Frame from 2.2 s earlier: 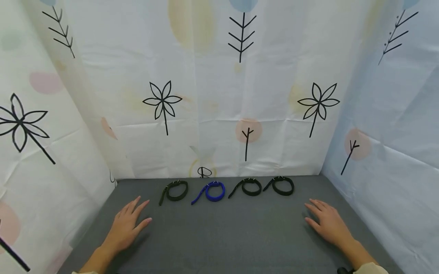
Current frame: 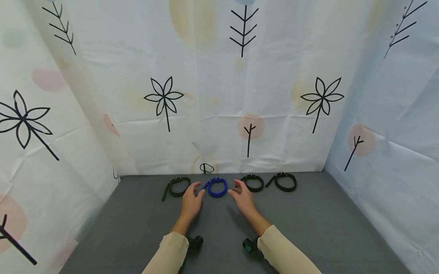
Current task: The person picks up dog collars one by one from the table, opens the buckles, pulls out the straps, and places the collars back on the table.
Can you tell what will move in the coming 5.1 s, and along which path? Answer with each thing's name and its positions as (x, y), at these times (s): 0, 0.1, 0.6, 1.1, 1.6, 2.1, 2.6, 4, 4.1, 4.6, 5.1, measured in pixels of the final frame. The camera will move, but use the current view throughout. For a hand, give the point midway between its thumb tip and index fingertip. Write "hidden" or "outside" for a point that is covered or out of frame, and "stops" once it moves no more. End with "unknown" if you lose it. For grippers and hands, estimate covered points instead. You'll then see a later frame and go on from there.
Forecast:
blue dog collar: (217, 187) (217, 187) (217, 187) (215, 188) (214, 189) (220, 197) (226, 211) (227, 223) (228, 223) (230, 220) (231, 216)
left hand: (201, 187) (200, 186) (202, 184) (206, 186) (206, 188) (212, 195) (220, 205) (228, 217) (228, 218) (227, 217) (227, 213)
right hand: (231, 186) (228, 183) (223, 177) (222, 180) (225, 181) (230, 190) (233, 200) (229, 218) (229, 217) (232, 213) (234, 206)

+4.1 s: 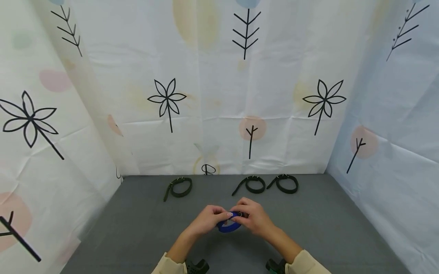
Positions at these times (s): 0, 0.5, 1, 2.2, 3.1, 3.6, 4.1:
left hand: (229, 218) (228, 217) (229, 213) (223, 217) (223, 214) (221, 212) (221, 217)
right hand: (230, 218) (233, 213) (235, 207) (230, 213) (234, 207) (237, 201) (230, 212)

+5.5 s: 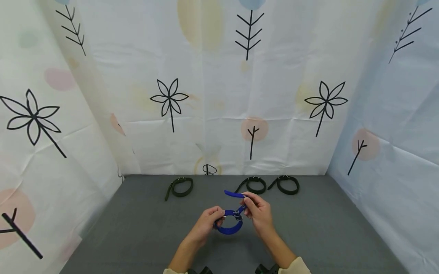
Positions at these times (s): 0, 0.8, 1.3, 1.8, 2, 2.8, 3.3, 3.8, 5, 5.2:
blue dog collar: (230, 218) (238, 206) (235, 208) (235, 206) (234, 206) (234, 209) (232, 211) (227, 213) stops
left hand: (223, 217) (229, 212) (227, 209) (231, 210) (230, 212) (230, 213) (229, 211) (224, 205) (216, 200) (215, 199)
right hand: (243, 198) (250, 191) (244, 196) (239, 201) (237, 202) (242, 197) (240, 198) (231, 207) (235, 207) (237, 207)

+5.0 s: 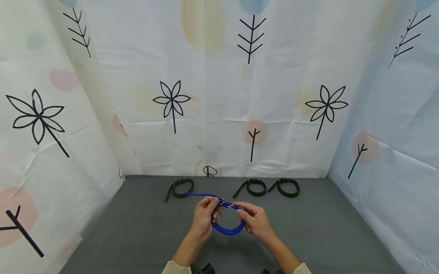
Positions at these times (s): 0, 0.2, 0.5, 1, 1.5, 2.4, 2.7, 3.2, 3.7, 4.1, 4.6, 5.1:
blue dog collar: (227, 215) (227, 215) (226, 213) (224, 214) (226, 219) (226, 222) (225, 225) (226, 228) (227, 230) (227, 233) (231, 231) (235, 217)
left hand: (217, 201) (215, 200) (211, 198) (214, 199) (221, 205) (214, 205) (217, 209) (219, 212) (219, 211) (222, 218) (213, 214) (195, 196)
right hand: (235, 209) (237, 208) (239, 207) (236, 209) (230, 207) (230, 209) (230, 214) (228, 213) (231, 216) (233, 222) (246, 212) (273, 198)

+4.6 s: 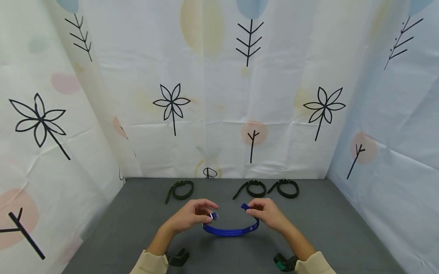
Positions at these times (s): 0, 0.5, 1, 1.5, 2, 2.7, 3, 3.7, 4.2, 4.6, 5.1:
blue dog collar: (231, 231) (235, 218) (236, 216) (237, 216) (238, 208) stops
dark green dog collar: (254, 189) (254, 189) (254, 189) (254, 189) (254, 189) (254, 189) (254, 189) (254, 189) (253, 187) (250, 190) (246, 194)
left hand: (213, 215) (195, 197) (185, 195) (189, 202) (189, 204) stops
right hand: (246, 213) (272, 199) (284, 205) (290, 211) (289, 209) (289, 209) (290, 207) (274, 184) (259, 185) (257, 189) (257, 193)

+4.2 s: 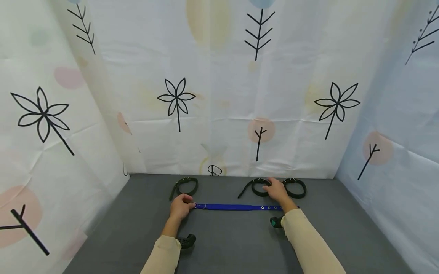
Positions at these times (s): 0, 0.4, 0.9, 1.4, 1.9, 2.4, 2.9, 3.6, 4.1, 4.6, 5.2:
dark green dog collar: (260, 187) (256, 190) (252, 194) (249, 194) (245, 201) (243, 208) (238, 214) (234, 216) (233, 217) (233, 220) (234, 222)
left hand: (191, 204) (191, 205) (192, 204) (192, 204) (193, 203) (198, 208) (218, 207) (226, 211) (228, 212) (232, 219) (233, 220)
right hand: (265, 184) (263, 188) (263, 193) (259, 193) (254, 198) (252, 205) (246, 209) (242, 211) (242, 212) (234, 213) (236, 216)

